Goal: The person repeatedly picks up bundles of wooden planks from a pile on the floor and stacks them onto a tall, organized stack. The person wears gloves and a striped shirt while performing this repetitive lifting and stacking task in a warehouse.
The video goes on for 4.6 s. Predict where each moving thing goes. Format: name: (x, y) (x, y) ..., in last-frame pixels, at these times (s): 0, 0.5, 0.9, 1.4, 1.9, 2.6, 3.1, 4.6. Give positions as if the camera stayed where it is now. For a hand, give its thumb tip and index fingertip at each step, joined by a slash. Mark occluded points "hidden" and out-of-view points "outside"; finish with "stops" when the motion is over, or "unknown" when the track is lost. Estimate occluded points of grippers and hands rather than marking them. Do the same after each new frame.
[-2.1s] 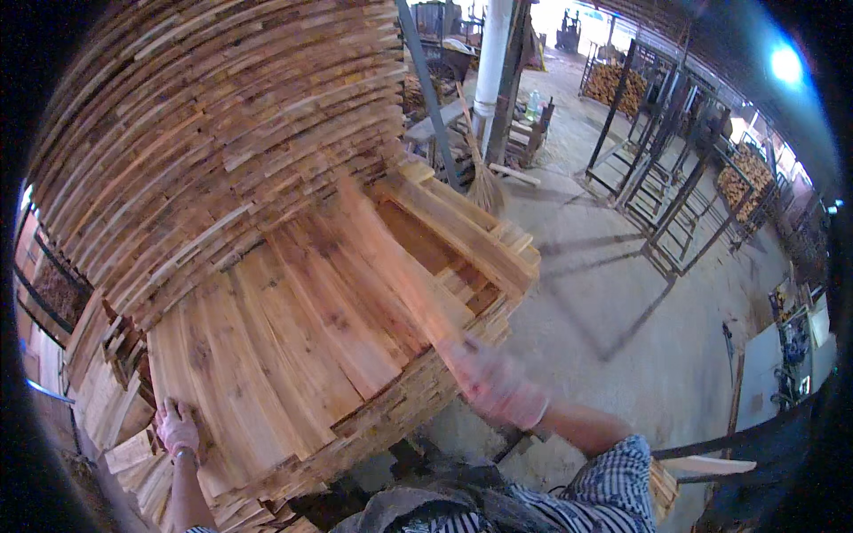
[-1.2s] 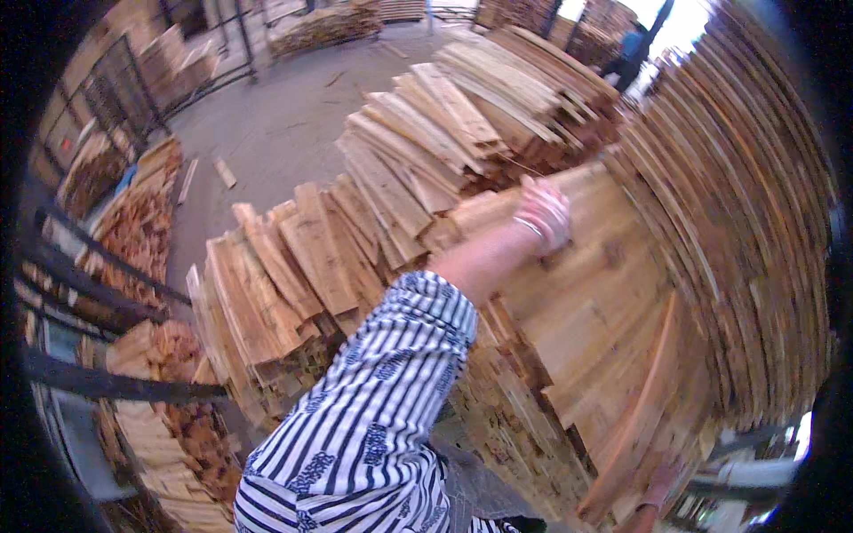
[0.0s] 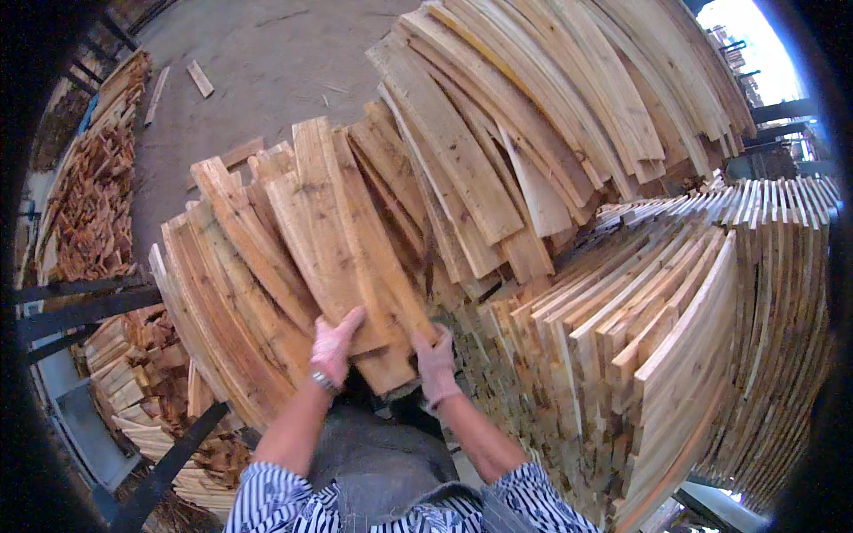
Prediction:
bundle of light wooden planks: (343, 251) (330, 242) (331, 291) (426, 372) (676, 376) (647, 396) (635, 401) (641, 415)
left hand: (360, 312)/(341, 310) (338, 306)/(325, 301) (361, 380)/(333, 370) (405, 430)/(428, 403) (668, 420)/(660, 400) (661, 423)/(649, 408) (661, 419)/(655, 409) (693, 443)/(683, 439)
right hand: (415, 331)/(431, 329) (380, 315)/(393, 311) (330, 325)/(348, 302) (441, 413)/(455, 380) (658, 512)/(706, 449) (655, 491)/(662, 483) (680, 422)/(690, 399) (658, 424)/(684, 416)

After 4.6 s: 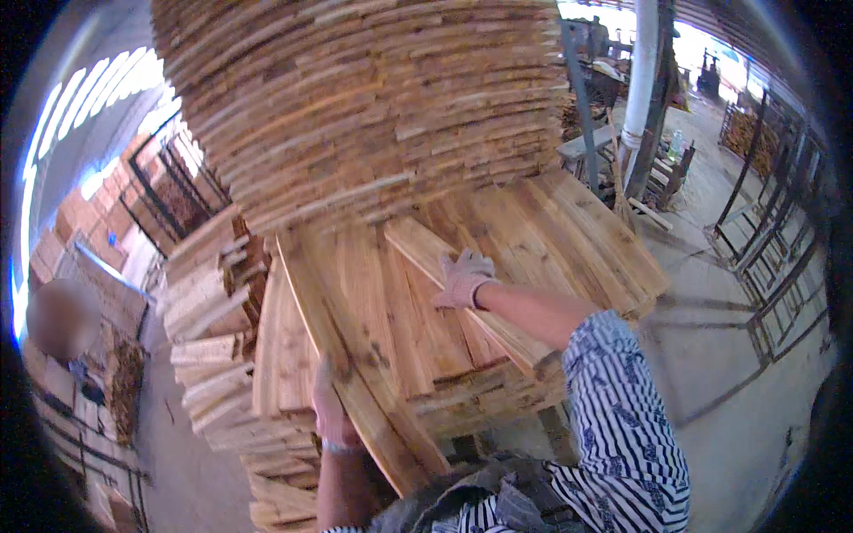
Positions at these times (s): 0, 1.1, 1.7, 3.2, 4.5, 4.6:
bundle of light wooden planks: (357, 373) (303, 415) (340, 405) (345, 254) (375, 241) (377, 240)
small bunch of reddish planks: hidden (580, 331) (627, 332) (506, 310) (492, 218) (494, 218)
left hand: (325, 350)/(357, 335) (276, 420)/(289, 402) (324, 398)/(333, 392) (363, 272)/(353, 238) (345, 267)/(342, 233) (345, 265)/(341, 233)
right hand: (443, 296)/(450, 250) (605, 317)/(618, 316) (644, 316)/(652, 312) (563, 345)/(541, 303) (513, 227)/(483, 206) (511, 226)/(482, 204)

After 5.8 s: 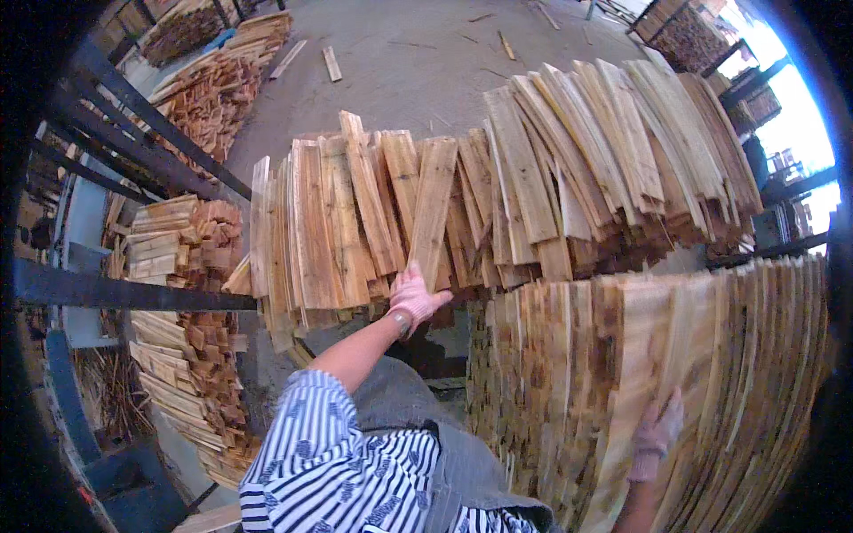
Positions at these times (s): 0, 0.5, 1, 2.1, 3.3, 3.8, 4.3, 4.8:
small bunch of reddish planks: (673, 373) (679, 413) (668, 370) (617, 482) (587, 514) hidden hidden hidden
knotty tan wooden plank: (431, 216) (431, 192) (368, 193) (629, 335) (615, 348) (632, 373) hidden hidden
bundle of reddish wooden planks: hidden hidden hidden hidden hidden (339, 228) (331, 210) (338, 193)
left hand: (449, 297)/(413, 263) (433, 240)/(409, 214) (379, 205)/(357, 181) (593, 365)/(638, 359) (599, 349)/(632, 342) (482, 380)/(507, 352) (310, 246)/(295, 248) (327, 255)/(300, 247)
right hand: (652, 408)/(677, 396) (656, 432)/(679, 422) (647, 411)/(674, 396) (584, 513)/(615, 502) outside/(602, 518) (479, 459)/(494, 435) (375, 243)/(412, 236) (353, 243)/(380, 229)

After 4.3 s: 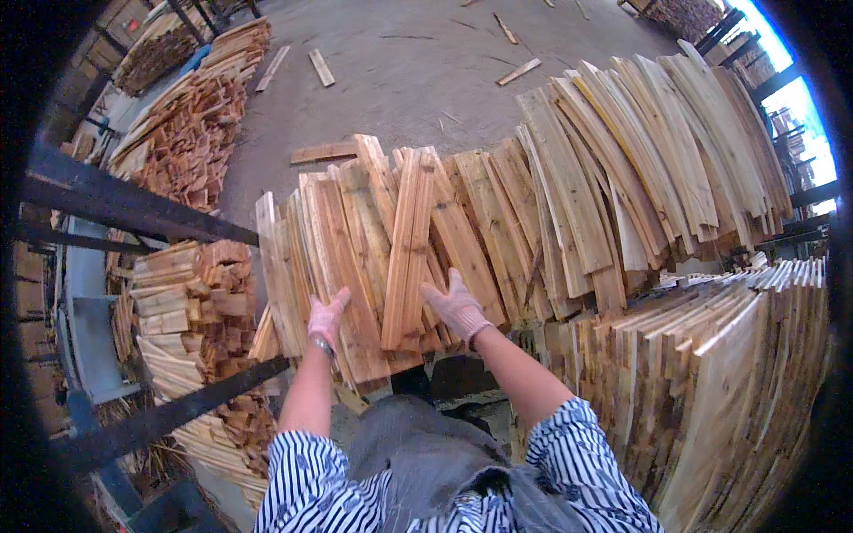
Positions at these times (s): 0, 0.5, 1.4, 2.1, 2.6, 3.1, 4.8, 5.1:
bundle of reddish wooden planks: (371, 266) (377, 251) (389, 276) (393, 327) (402, 321) (393, 322) (670, 515) (669, 519)
left hand: (341, 292)/(322, 290) (365, 304)/(330, 293) (379, 327)/(352, 313) (361, 376)/(349, 360) (355, 382)/(369, 369) (314, 386)/(340, 379) (719, 385)/(743, 338) (712, 373)/(734, 331)
right hand: (420, 290)/(456, 272) (393, 288)/(418, 266) (421, 299)/(436, 285) (442, 359)/(429, 357) (437, 386)/(427, 358) (433, 389)/(431, 349) (674, 526)/(693, 532) (704, 421)/(712, 432)

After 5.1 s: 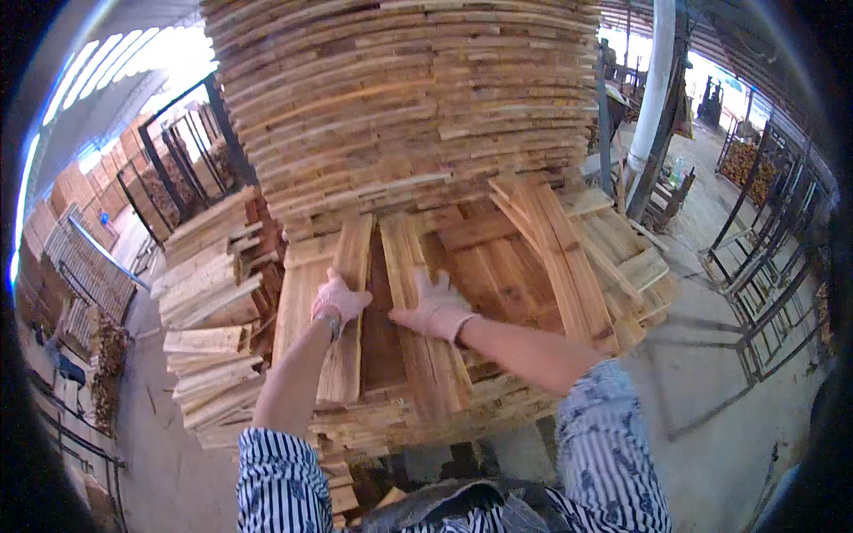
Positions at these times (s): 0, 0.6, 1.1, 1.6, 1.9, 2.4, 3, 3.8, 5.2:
bundle of reddish wooden planks: (560, 260) (560, 260) (560, 260) (560, 260) (551, 260) (503, 290) (474, 292) (492, 281) (547, 270)
left hand: (366, 298)/(329, 272) (304, 304)/(281, 304) (302, 315)/(277, 304) (290, 297)/(271, 287) (314, 310)/(292, 300) (310, 310)/(288, 301) (316, 310)/(292, 298) (305, 310)/(285, 298) (308, 315)/(287, 302)
right hand: (397, 313)/(427, 271) (360, 321)/(376, 271) (373, 307)/(391, 281) (373, 291)/(391, 264) (548, 259)/(566, 221) (483, 288)/(495, 252) (446, 276)/(466, 260) (475, 282)/(486, 247) (529, 275)/(536, 240)

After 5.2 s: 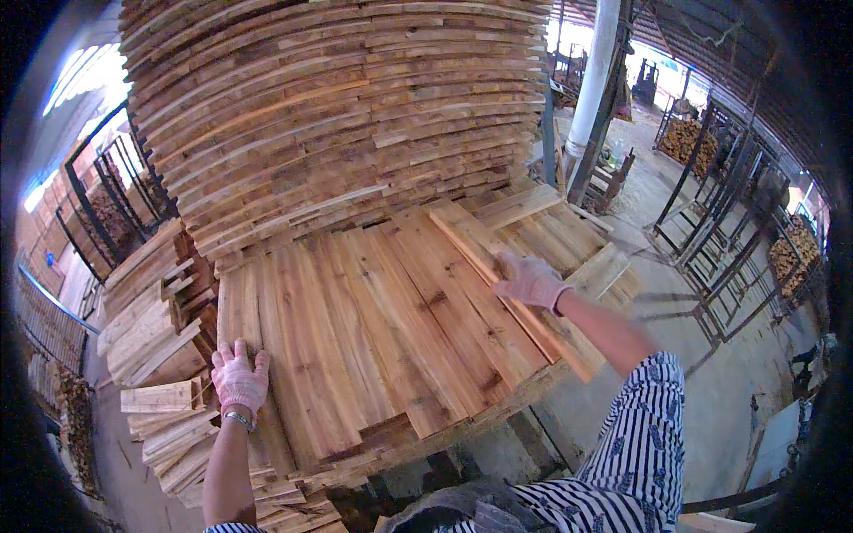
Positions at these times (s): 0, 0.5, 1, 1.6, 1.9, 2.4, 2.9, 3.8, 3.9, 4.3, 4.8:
bundle of orange-brown wooden planks: hidden hidden outside outside outside outside outside (327, 394) (368, 341) (542, 332) (479, 304)
left hand: (262, 359)/(238, 346) (265, 369)/(254, 366) (447, 475)/(405, 463) outside outside outside outside (275, 374)/(290, 345) (284, 335)/(302, 308) (421, 262)/(423, 251) (406, 278)/(412, 277)
right hand: (496, 291)/(499, 251) (511, 263)/(508, 247) (503, 460)/(469, 460) (399, 517)/(398, 499) outside outside outside (396, 510)/(392, 429) (414, 480)/(412, 393) (452, 311)/(424, 270) (543, 238)/(546, 206)

